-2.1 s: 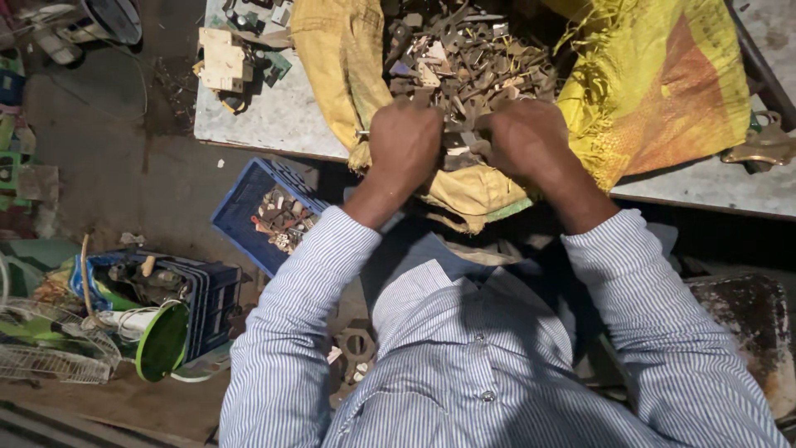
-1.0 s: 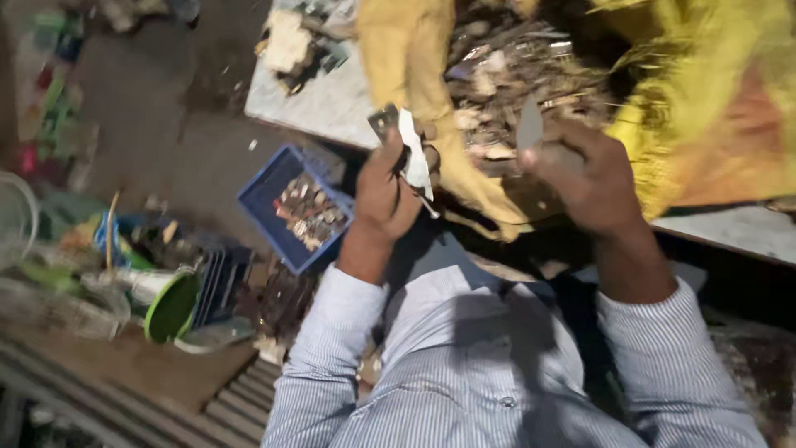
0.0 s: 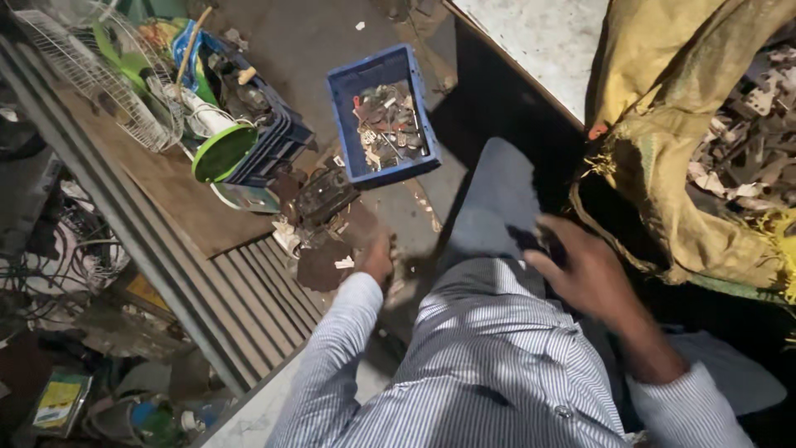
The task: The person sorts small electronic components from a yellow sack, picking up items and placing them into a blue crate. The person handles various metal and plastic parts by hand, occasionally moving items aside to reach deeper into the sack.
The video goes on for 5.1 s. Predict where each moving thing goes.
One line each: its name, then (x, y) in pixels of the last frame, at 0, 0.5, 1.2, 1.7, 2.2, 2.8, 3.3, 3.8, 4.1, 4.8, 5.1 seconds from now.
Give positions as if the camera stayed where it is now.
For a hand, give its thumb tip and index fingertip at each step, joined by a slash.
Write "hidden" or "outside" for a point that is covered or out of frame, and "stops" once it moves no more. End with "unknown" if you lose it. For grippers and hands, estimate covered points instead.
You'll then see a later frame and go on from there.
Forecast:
yellow woven sack of scrap: (721, 156) (721, 156) (751, 172) (748, 171) (780, 179) outside outside outside outside (767, 173) (747, 159)
orange and dark hacksaw blade: hidden hidden (726, 220) (726, 220) (737, 215) (788, 120) (768, 115) outside outside (736, 164) (760, 149)
left hand: (395, 240)/(397, 226) (430, 227)/(416, 220) (707, 203)/(721, 200) (701, 191)/(702, 188) (690, 194)/(688, 187) (722, 145)/(706, 140) (723, 137)/(718, 133) (795, 138)/outside outside (621, 211)/(634, 193) (633, 188)/(644, 168)
right hand: (527, 259)/(540, 217) (717, 309)/(738, 276) (755, 300)/(781, 276) (741, 296)/(795, 271) outside outside outside (784, 197)/(781, 193) outside (729, 177)/(749, 150) outside

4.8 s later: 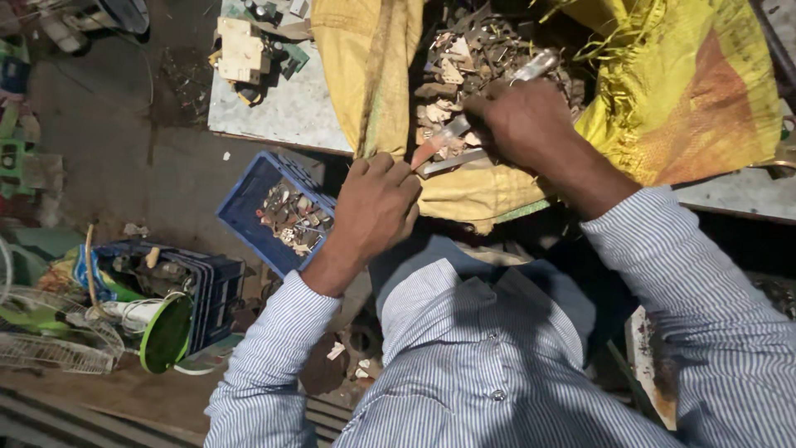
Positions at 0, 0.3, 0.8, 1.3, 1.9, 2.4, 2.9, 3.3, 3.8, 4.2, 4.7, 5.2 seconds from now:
orange and dark hacksaw blade: (479, 115) (480, 98) (415, 98) (257, 213) (330, 129) (324, 193) (354, 183) (333, 208) (262, 231) (275, 218) stops
dark flat metal strip: hidden hidden hidden hidden (446, 105) (485, 122) (392, 198) (305, 229) (250, 251) (246, 246) (246, 246) hidden
small white slotted contact piece: hidden hidden hidden hidden hidden hidden hidden hidden hidden (421, 255) (337, 259) (340, 238)
left hand: (415, 206)/(410, 189) (404, 188)/(396, 172) (396, 167)/(369, 122) (265, 217)/(272, 210) (371, 150)/(358, 142) (361, 177)/(352, 169) (393, 196)/(400, 188) (333, 201)/(352, 198) (225, 223)/(257, 218) (321, 245)/(325, 243) (343, 260)/(349, 227) (336, 246)/(343, 226)
right hand: (478, 128)/(472, 104) (516, 94)/(524, 69) (477, 108)/(476, 105) (409, 139)/(416, 136) (480, 100)/(490, 109) (567, 142)/(560, 151) (453, 258)/(457, 258) (442, 251)/(438, 231) (433, 239)/(434, 225) (418, 266)/(409, 249) (385, 242)/(370, 208) (440, 220)/(430, 196)

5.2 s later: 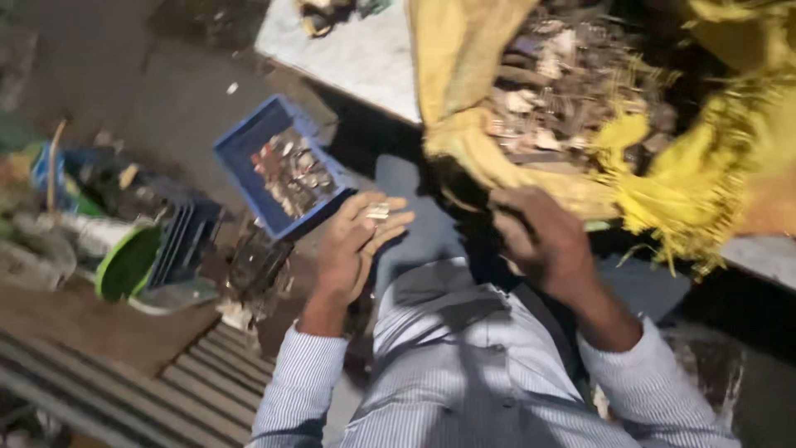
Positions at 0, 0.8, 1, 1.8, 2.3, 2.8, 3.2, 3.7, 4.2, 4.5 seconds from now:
yellow woven sack of scrap: (609, 106) (609, 106) (609, 106) (607, 82) (614, 85) (614, 85) (614, 85) (614, 85) (614, 85) (601, 96)
handful of small metal components: hidden hidden hidden hidden (523, 120) (497, 126) (498, 144) (500, 143) (502, 157) (499, 149)
left hand: (372, 221)/(381, 200) (525, 121)/(519, 96) (531, 115)/(529, 84) (601, 42)/(591, 30) (527, 96)/(537, 89) (493, 100)/(505, 101) (501, 119)/(510, 113) (495, 107)/(515, 116) (517, 120)/(526, 118) (524, 132)/(520, 110)
right hand: (500, 221)/(500, 194) (551, 81)/(575, 61) (578, 110)/(592, 98) (685, 64)/(670, 71) (617, 91)/(623, 80) (634, 36)/(627, 18) (631, 44)/(625, 12) (636, 51)/(620, 41) (604, 115)/(611, 93) (632, 107)/(662, 94)

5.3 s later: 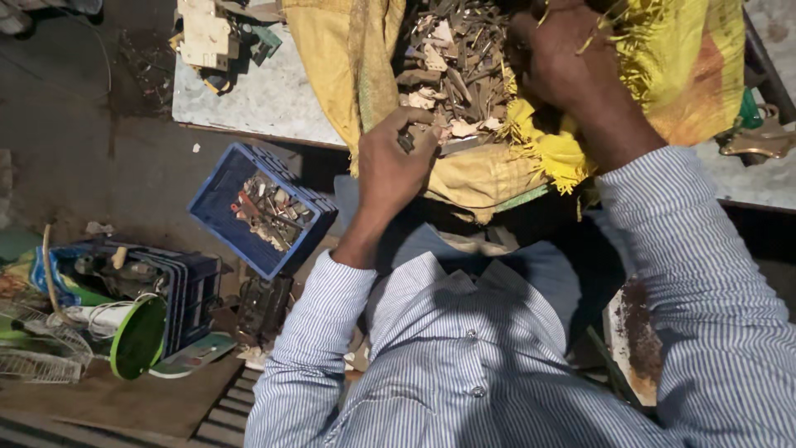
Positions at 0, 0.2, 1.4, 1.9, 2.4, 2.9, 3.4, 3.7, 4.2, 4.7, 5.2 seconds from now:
yellow woven sack of scrap: (504, 81) (504, 81) (512, 75) (505, 58) stops
handful of small metal components: (407, 141) (409, 140) (426, 134) (424, 136) (422, 137) (415, 141) (416, 142) (417, 140) (419, 138) (417, 141) (424, 144)
left hand: (439, 130)/(430, 119) (461, 93)/(454, 75) (433, 95)/(436, 84) (431, 100)/(448, 90) (428, 102)/(441, 93) (420, 108)/(433, 99) (422, 107)/(435, 99) (425, 107)/(437, 97) (427, 105)/(437, 95) (427, 105)/(436, 96) (437, 113)/(437, 109)
right hand: (525, 64)/(521, 36) (530, 64)/(520, 27) outside (547, 47)/(536, 13) (563, 33)/(562, 14) outside outside outside (516, 3)/outside (546, 48)/(495, 22) (534, 18)/(532, 1)

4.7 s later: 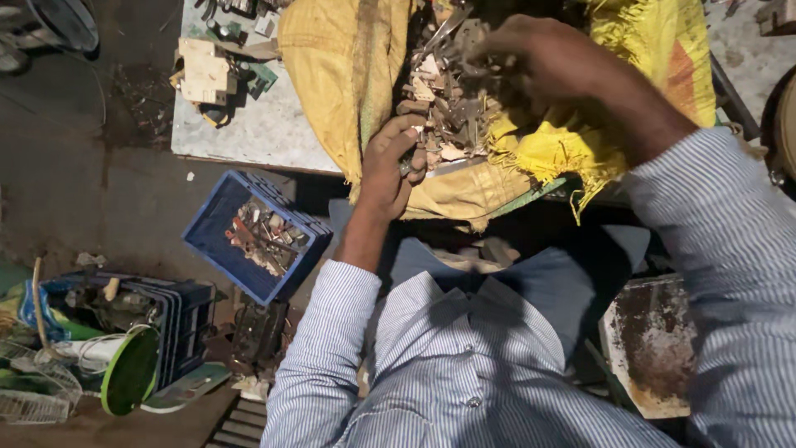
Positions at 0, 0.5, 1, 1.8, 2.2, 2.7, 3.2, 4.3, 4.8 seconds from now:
handful of small metal components: (407, 165) (413, 168) (410, 166) (406, 164) (405, 162) (422, 155) (403, 159) hidden hidden
left hand: (415, 131)/(423, 123) (424, 138)/(424, 135) (459, 138)/(452, 108) (386, 137)/(412, 131) (383, 138)/(413, 128) (398, 115)/(410, 112) (380, 123)/(399, 123) outside outside
right hand: (522, 77)/(475, 55) (510, 51)/(507, 37) (482, 110)/(476, 86) (445, 60)/(457, 24) (457, 40)/(460, 29) (430, 137)/(424, 127) (473, 109)/(470, 88) (466, 149)/(469, 127) (464, 148)/(468, 128)

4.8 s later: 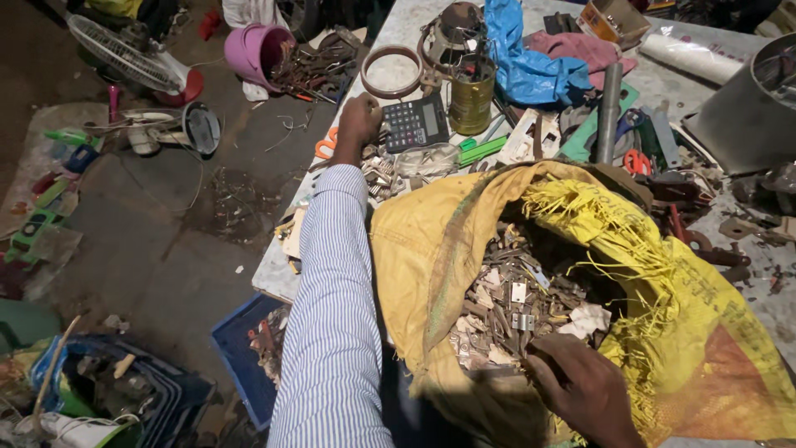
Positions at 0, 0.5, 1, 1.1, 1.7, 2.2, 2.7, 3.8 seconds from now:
yellow woven sack of scrap: (560, 305) (560, 305) (560, 305) (560, 305) (571, 298) (566, 299) (563, 295) (536, 277)
left hand: (378, 109)/(374, 107) (387, 113)/(384, 115) (374, 83)/(379, 86) (368, 79)/(374, 80) (365, 177)/(382, 155) (521, 332)/(529, 313) (530, 333)/(536, 312) (521, 312)/(518, 302)
right hand: (531, 361)/(539, 344) (532, 362)/(539, 344) (532, 361)/(538, 343) (533, 360)/(539, 342) (617, 335)/(632, 302) (659, 336)/(686, 308) (628, 315)/(635, 284) (597, 296)/(595, 278)

